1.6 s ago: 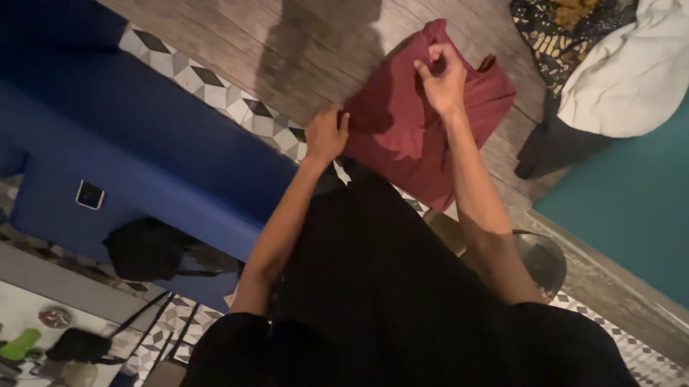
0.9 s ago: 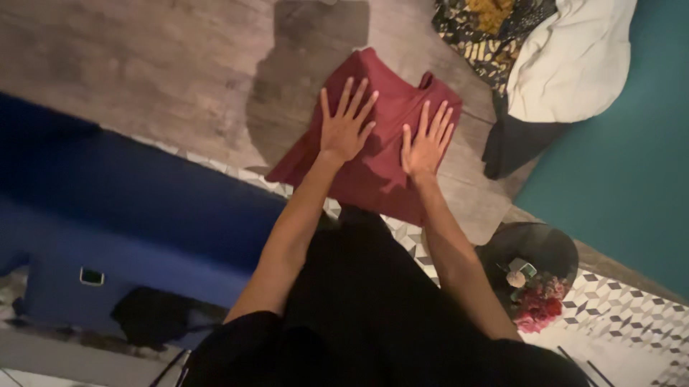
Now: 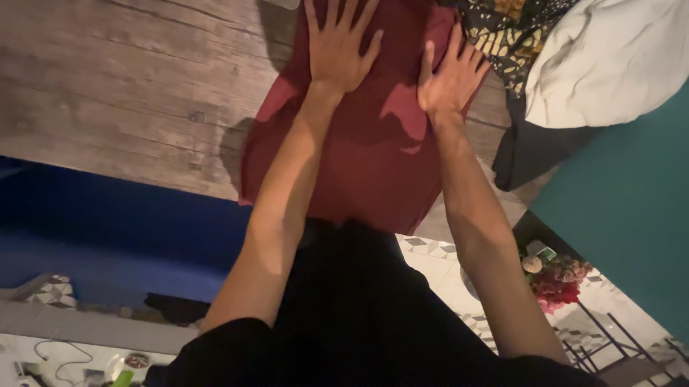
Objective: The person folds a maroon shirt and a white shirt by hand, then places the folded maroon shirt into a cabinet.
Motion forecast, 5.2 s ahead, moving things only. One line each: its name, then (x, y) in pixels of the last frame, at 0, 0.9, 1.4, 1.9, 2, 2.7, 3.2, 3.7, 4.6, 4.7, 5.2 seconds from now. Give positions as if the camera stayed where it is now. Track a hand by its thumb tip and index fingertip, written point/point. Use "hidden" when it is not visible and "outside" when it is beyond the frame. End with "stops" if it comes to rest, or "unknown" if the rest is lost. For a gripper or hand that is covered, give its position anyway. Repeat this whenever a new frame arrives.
maroon shirt: (361, 113) (337, 140) (336, 148) (341, 168) (343, 169) (350, 156) (340, 156) (337, 150) (356, 152) (366, 151) (379, 144)
left hand: (379, 31)/outside (265, 198)/(213, 197) (251, 199)/(237, 185) (263, 226)/(251, 226) (263, 229)/(255, 230) (272, 232)/(265, 232) (252, 236)/(246, 239) (278, 252)/(274, 252) (337, 177)/(331, 143) (344, 178)/(340, 145) (344, 176)/(343, 147)
right hand: (429, 46)/(461, 21) (373, 170)/(388, 132) (357, 202)/(361, 170) (379, 88)/(371, 49) (378, 56)/(364, 21) outside outside outside (374, 172)/(408, 149) (372, 181)/(409, 160) (376, 177)/(411, 159)

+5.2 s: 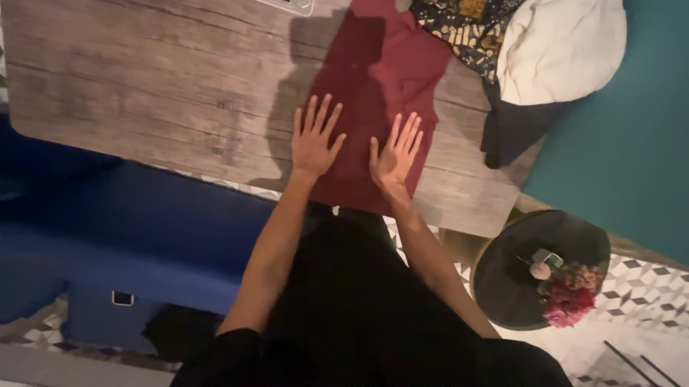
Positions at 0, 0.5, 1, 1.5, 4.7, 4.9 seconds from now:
maroon shirt: (371, 102) (370, 97) (372, 105) (373, 109) (357, 109) (359, 111)
left hand: (344, 136)/(339, 104) (341, 119)/(329, 88) (357, 87)/(364, 47) (363, 74)/(364, 38) unknown
right hand: (374, 138)/(403, 115) (372, 140)/(397, 115) (378, 140)/(404, 116) (387, 174)/(419, 172) (336, 215)/(346, 219) (361, 203)/(370, 208)

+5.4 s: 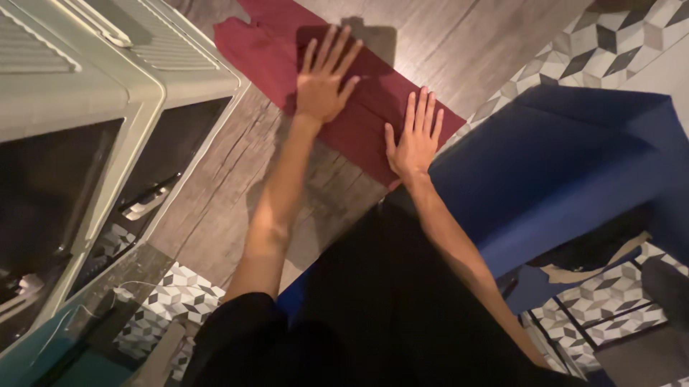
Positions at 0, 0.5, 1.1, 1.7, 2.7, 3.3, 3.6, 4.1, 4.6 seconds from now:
maroon shirt: (339, 91) (334, 91) (343, 85) (349, 92) (365, 102) (389, 84) (407, 94) (427, 109) (426, 126)
left hand: (358, 78)/(358, 40) (277, 2)/outside (367, 92)/(364, 55) (368, 130)/(353, 95) (404, 184)/(369, 172) (438, 211)/(429, 206) (459, 177)/(436, 170) (474, 191)/(460, 181) (467, 196)/(459, 184)
right hand: (387, 126)/(415, 93) (387, 131)/(414, 100) (393, 128)/(417, 96) (465, 208)/(501, 188) (492, 132)/(516, 104) (529, 107)/(545, 108) (521, 138)/(522, 108) (526, 157)/(517, 138) (545, 158)/(551, 153)

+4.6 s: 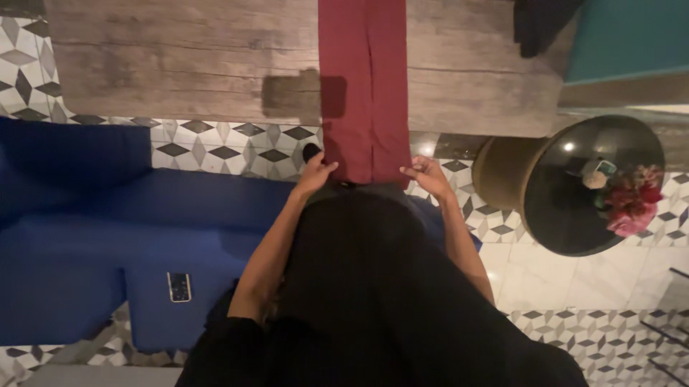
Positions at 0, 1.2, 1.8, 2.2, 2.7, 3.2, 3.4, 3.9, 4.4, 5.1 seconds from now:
maroon shirt: (364, 81) (372, 70) (365, 51) (369, 32) (366, 18) (366, 23) (366, 18) stops
left hand: (337, 163)/(337, 153) (347, 152)/(343, 130) (335, 119)/(340, 112) (324, 88)/(333, 84) (339, 56)/(338, 42) (326, 18)/(329, 30) (324, 19)/(321, 22) (337, 36)/(326, 24) (334, 35)/(328, 34) (342, 75)/(333, 72)
right hand: (403, 169)/(407, 169) (424, 163)/(416, 145) (424, 135)/(418, 117) (419, 82)/(419, 80) (406, 34)/(408, 36) (408, 35)/(410, 33) (409, 28)/(408, 25) (407, 32)/(412, 22) (409, 29)/(409, 26) (403, 66)/(405, 65)

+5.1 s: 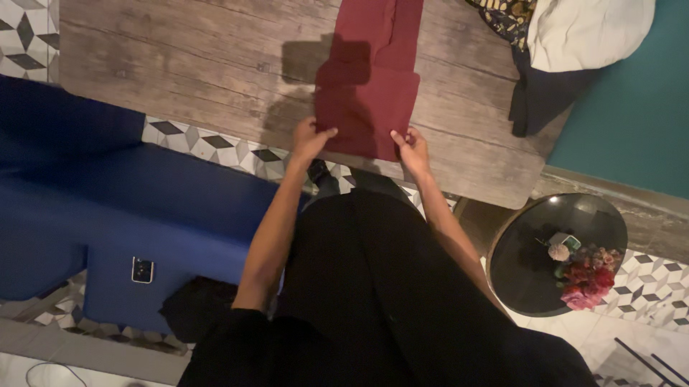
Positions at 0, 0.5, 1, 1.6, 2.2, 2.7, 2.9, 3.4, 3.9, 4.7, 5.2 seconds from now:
maroon shirt: (370, 77) (375, 77) (384, 94) (389, 93) (382, 91) (368, 95) (370, 91) (373, 91) (372, 114) (374, 124) (370, 127)
left hand: (333, 128)/(325, 120) (343, 140)/(335, 124) (350, 150)/(342, 134) (360, 158)/(365, 125) (324, 109)/(320, 85) (360, 38)/(341, 14) (363, 36)/(344, 16) (362, 35)/(355, 16) (348, 73)/(349, 70) (353, 101)/(363, 88) (325, 129)/(322, 102)
right hand: (395, 133)/(397, 131) (396, 149)/(397, 138) (403, 167)/(408, 160) (384, 154)/(404, 124) (416, 124)/(428, 109) (412, 38)/(422, 31) (401, 34)/(417, 21) (414, 38)/(417, 26) (411, 98)/(414, 84) (409, 104)/(412, 95) (398, 139)/(421, 116)

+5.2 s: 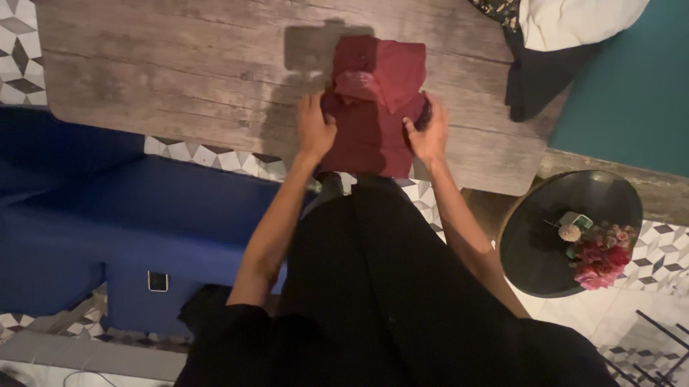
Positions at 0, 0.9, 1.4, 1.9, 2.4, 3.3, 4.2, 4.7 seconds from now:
maroon shirt: (375, 110) (378, 111) (375, 109) (370, 91) (367, 79) (369, 74) (384, 57) (363, 90)
left hand: (329, 116)/(324, 89) (341, 137)/(337, 132) (340, 131)/(336, 113) (335, 60)/(324, 36) (364, 80)/(358, 45) (362, 73)/(343, 36) (336, 60)/(333, 42) (314, 132)/(330, 113)
right hand: (404, 120)/(426, 93) (414, 142)/(421, 134) (425, 130)/(429, 123) (419, 59)/(439, 42) (372, 81)/(390, 48) (381, 76)/(404, 44) (428, 78)/(423, 56) (397, 142)/(389, 112)

